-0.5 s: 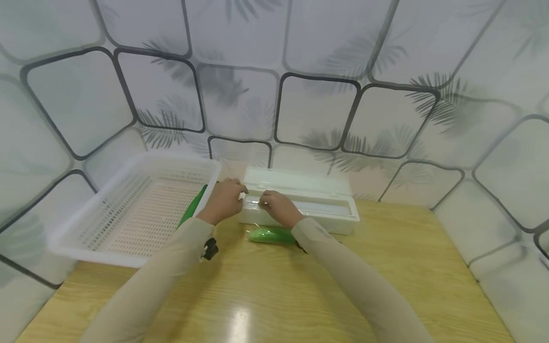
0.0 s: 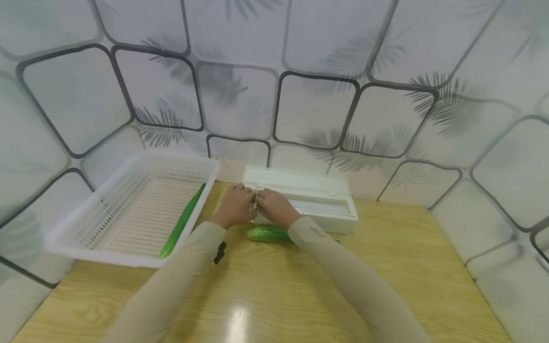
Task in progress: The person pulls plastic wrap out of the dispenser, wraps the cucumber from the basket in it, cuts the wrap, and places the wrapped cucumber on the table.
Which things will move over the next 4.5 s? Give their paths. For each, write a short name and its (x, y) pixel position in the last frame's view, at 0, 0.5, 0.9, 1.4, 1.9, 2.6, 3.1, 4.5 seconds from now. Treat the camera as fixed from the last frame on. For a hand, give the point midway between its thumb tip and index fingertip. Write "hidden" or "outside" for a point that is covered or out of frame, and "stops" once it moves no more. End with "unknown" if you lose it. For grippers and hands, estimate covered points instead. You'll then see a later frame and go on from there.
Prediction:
clear plastic wrap sheet: (279, 222) (279, 222) (279, 222) (279, 222) (279, 222) (279, 222) (279, 222) (295, 231)
left hand: (253, 205) (253, 207) (253, 207) (254, 207) (253, 208) (252, 208) (254, 208) (278, 235)
right hand: (256, 203) (277, 206) (284, 202) (294, 202) (304, 206) (339, 210) (353, 212) (304, 245)

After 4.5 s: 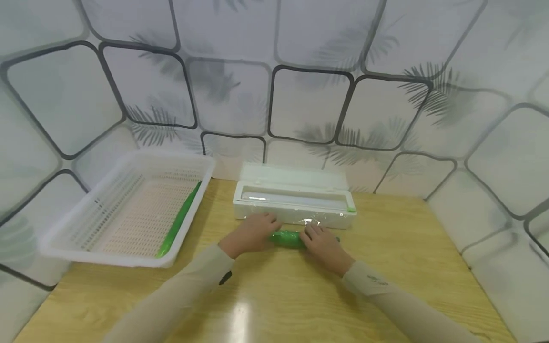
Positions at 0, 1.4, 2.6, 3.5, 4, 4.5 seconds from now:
green cucumber: (290, 239) (290, 260) (289, 250) (290, 245) stops
clear plastic wrap sheet: (290, 227) (291, 252) (292, 249) stops
left hand: (275, 231) (270, 264) (268, 250) (267, 240) (264, 237) (260, 238)
right hand: (302, 239) (300, 259) (301, 251) (309, 244) (324, 240) (322, 244)

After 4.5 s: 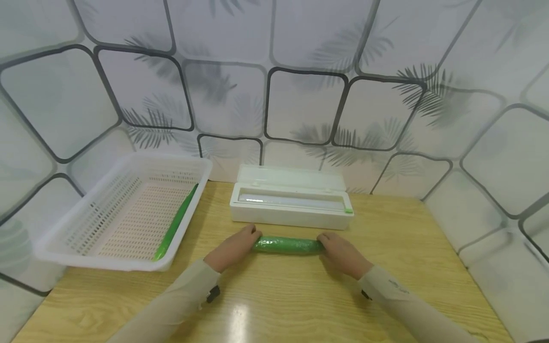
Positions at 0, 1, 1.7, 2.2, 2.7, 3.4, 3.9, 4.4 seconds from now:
left hand: (257, 239) (253, 237) (253, 238) (253, 236) (254, 234) (249, 236) (253, 237) (272, 241)
right hand: (320, 245) (321, 249) (324, 242) (325, 237) (326, 242) (327, 244) (327, 244) (293, 245)

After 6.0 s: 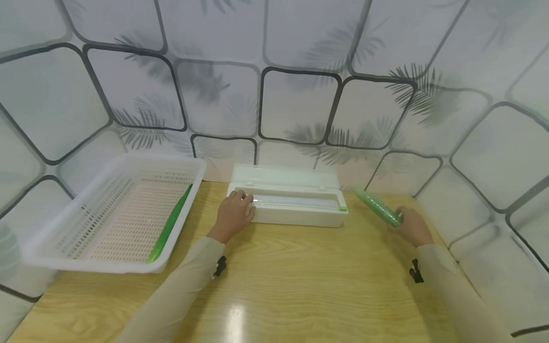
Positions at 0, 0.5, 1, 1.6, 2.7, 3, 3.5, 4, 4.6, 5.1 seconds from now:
green cucumber: (383, 211) (387, 222) (388, 223) (405, 231) stops
clear plastic wrap sheet: (383, 211) (387, 222) (388, 223) (405, 231) stops
left hand: (251, 204) (252, 204) (252, 203) (265, 199) (263, 197) (258, 196) (257, 190) (256, 189) (256, 185) (255, 181)
right hand: (391, 221) (393, 229) (391, 228) (330, 208) (312, 201) (317, 200) (320, 197) (323, 195) (327, 189) (329, 186)

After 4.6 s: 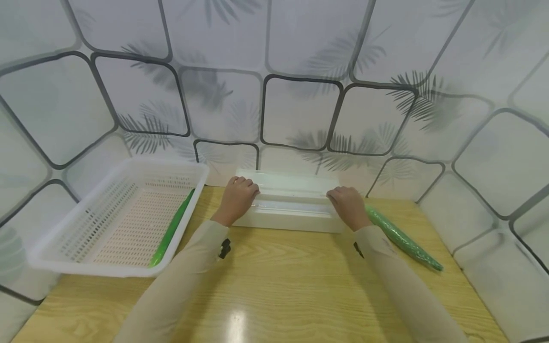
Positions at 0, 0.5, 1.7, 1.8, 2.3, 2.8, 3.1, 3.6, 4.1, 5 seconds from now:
clear plastic wrap sheet: (293, 199) (294, 197) (295, 193) (295, 193) (295, 192) (297, 192) (296, 194) (296, 201) (292, 224) (288, 245)
left hand: (258, 190) (257, 186) (255, 181) (255, 180) (253, 179) (254, 180) (254, 181) (252, 197) (249, 243) (243, 270)
right hand: (328, 195) (331, 192) (335, 187) (336, 186) (337, 184) (341, 185) (343, 185) (346, 198) (342, 239) (327, 275)

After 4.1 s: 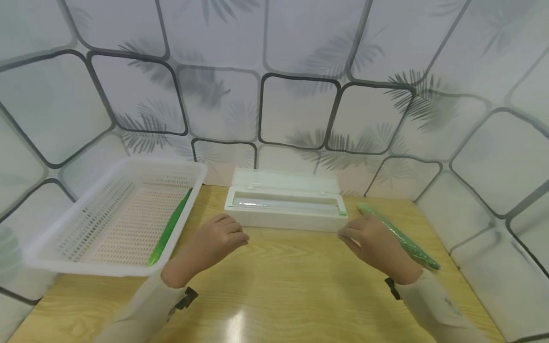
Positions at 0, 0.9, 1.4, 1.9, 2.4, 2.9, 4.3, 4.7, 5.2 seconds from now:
green cucumber: (171, 227) (171, 227) (171, 227) (171, 227) (171, 227) (171, 227) (169, 229) (170, 228) (164, 201)
clear plastic wrap sheet: (290, 223) (286, 244) (285, 244) (284, 244) (283, 244) (283, 244) stops
left hand: (247, 241) (241, 269) (240, 271) (243, 264) (242, 258) (240, 262) (179, 220) (177, 219) (171, 192)
right hand: (340, 238) (325, 273) (325, 274) (320, 267) (318, 268) (321, 258) (341, 195) stops

